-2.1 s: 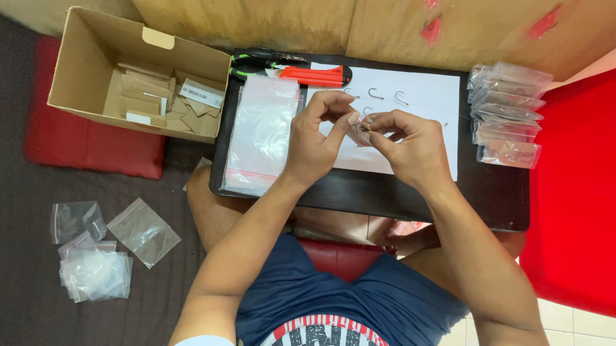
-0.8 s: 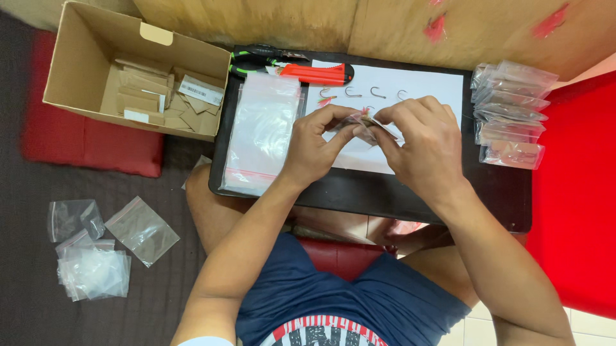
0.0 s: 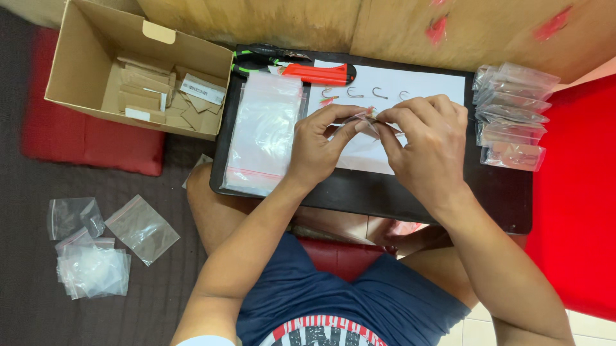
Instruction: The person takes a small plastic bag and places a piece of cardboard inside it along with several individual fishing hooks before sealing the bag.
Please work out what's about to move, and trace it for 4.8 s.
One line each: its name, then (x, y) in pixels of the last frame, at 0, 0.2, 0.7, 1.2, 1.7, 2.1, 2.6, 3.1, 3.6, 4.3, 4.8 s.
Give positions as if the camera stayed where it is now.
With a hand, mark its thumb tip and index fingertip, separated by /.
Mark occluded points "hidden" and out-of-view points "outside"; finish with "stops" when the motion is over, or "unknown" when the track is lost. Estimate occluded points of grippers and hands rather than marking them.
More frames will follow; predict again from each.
clear plastic zip bag: (367, 126) (369, 130) (366, 129) (382, 109) (374, 117) (373, 123) (385, 119) (375, 116) (376, 119) (362, 127) (367, 138)
small cardboard piece with fishing hook: (370, 125) (369, 133) (364, 139) (371, 124) (364, 130) (359, 133) (370, 149) (370, 146) (371, 149) (367, 149) (366, 157)
left hand: (366, 122)/(366, 110) (368, 122)/(369, 110) (367, 107)/(369, 101) (344, 108)/(327, 75) (369, 128)/(365, 120) (371, 128)/(367, 119) (366, 133)/(369, 129) (364, 129)/(366, 125) (360, 128)/(364, 129) (368, 133)/(365, 128) (376, 139)/(372, 131)
right hand: (380, 120)/(381, 119) (382, 124)/(382, 121) (376, 122)/(368, 124) (391, 111)/(385, 108) (375, 124)/(380, 114) (377, 126)/(373, 118) (396, 118)/(424, 73) (383, 138)/(386, 134) (391, 135)/(391, 134) (389, 149)/(390, 136) (386, 144)/(390, 145)

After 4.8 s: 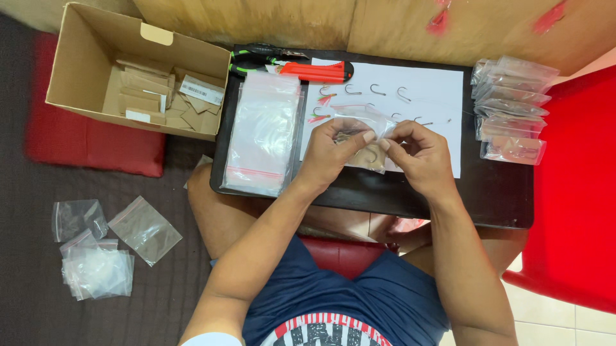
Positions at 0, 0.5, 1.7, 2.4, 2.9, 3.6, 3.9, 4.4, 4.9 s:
clear plastic zip bag: (365, 135) (367, 130) (377, 133) (372, 138) (370, 138) (370, 140) (369, 141) (371, 150) (370, 150)
small cardboard piece with fishing hook: (364, 154) (367, 151) (376, 148) (372, 147) (370, 147) (371, 149) (369, 152) stops
left hand: (374, 135)/(369, 127) (372, 133)/(366, 115) (372, 146)/(371, 137) (367, 144)/(368, 135) (366, 145)/(366, 135) (367, 150)/(366, 131) (362, 143)/(363, 132) (357, 146)/(363, 133) (364, 160)/(367, 143)
right hand: (384, 141)/(388, 141) (384, 135)/(385, 135) (387, 150)/(391, 143) (379, 146)/(383, 143) (378, 145)/(382, 143) (379, 146)/(381, 142) (380, 145)/(380, 140) (385, 151)/(384, 135) (381, 154)/(379, 146)

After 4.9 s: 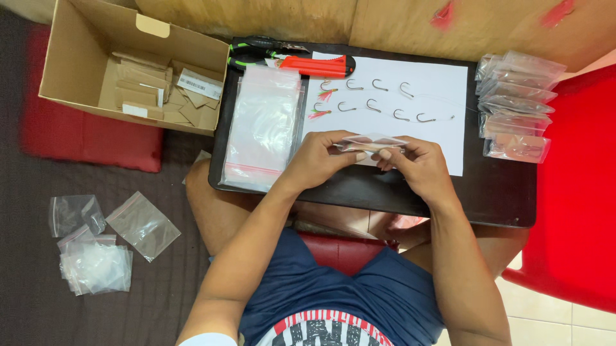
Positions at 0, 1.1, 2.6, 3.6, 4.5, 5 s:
clear plastic zip bag: (372, 147) (372, 150) (371, 158) (369, 155) (375, 163) (374, 163)
small cardboard piece with fishing hook: (370, 154) (371, 155) (371, 158) (369, 155) (375, 165) (374, 165)
left hand: (365, 157)/(368, 140) (369, 146)/(370, 138) (369, 157)/(371, 149) (363, 154)/(367, 143) (373, 164)/(372, 163) (370, 163)/(368, 167)
right hand: (382, 151)/(380, 143) (377, 154)/(380, 149) (384, 152)/(387, 148) (397, 147)/(399, 147) (371, 151)/(374, 146) (368, 152)/(371, 149)

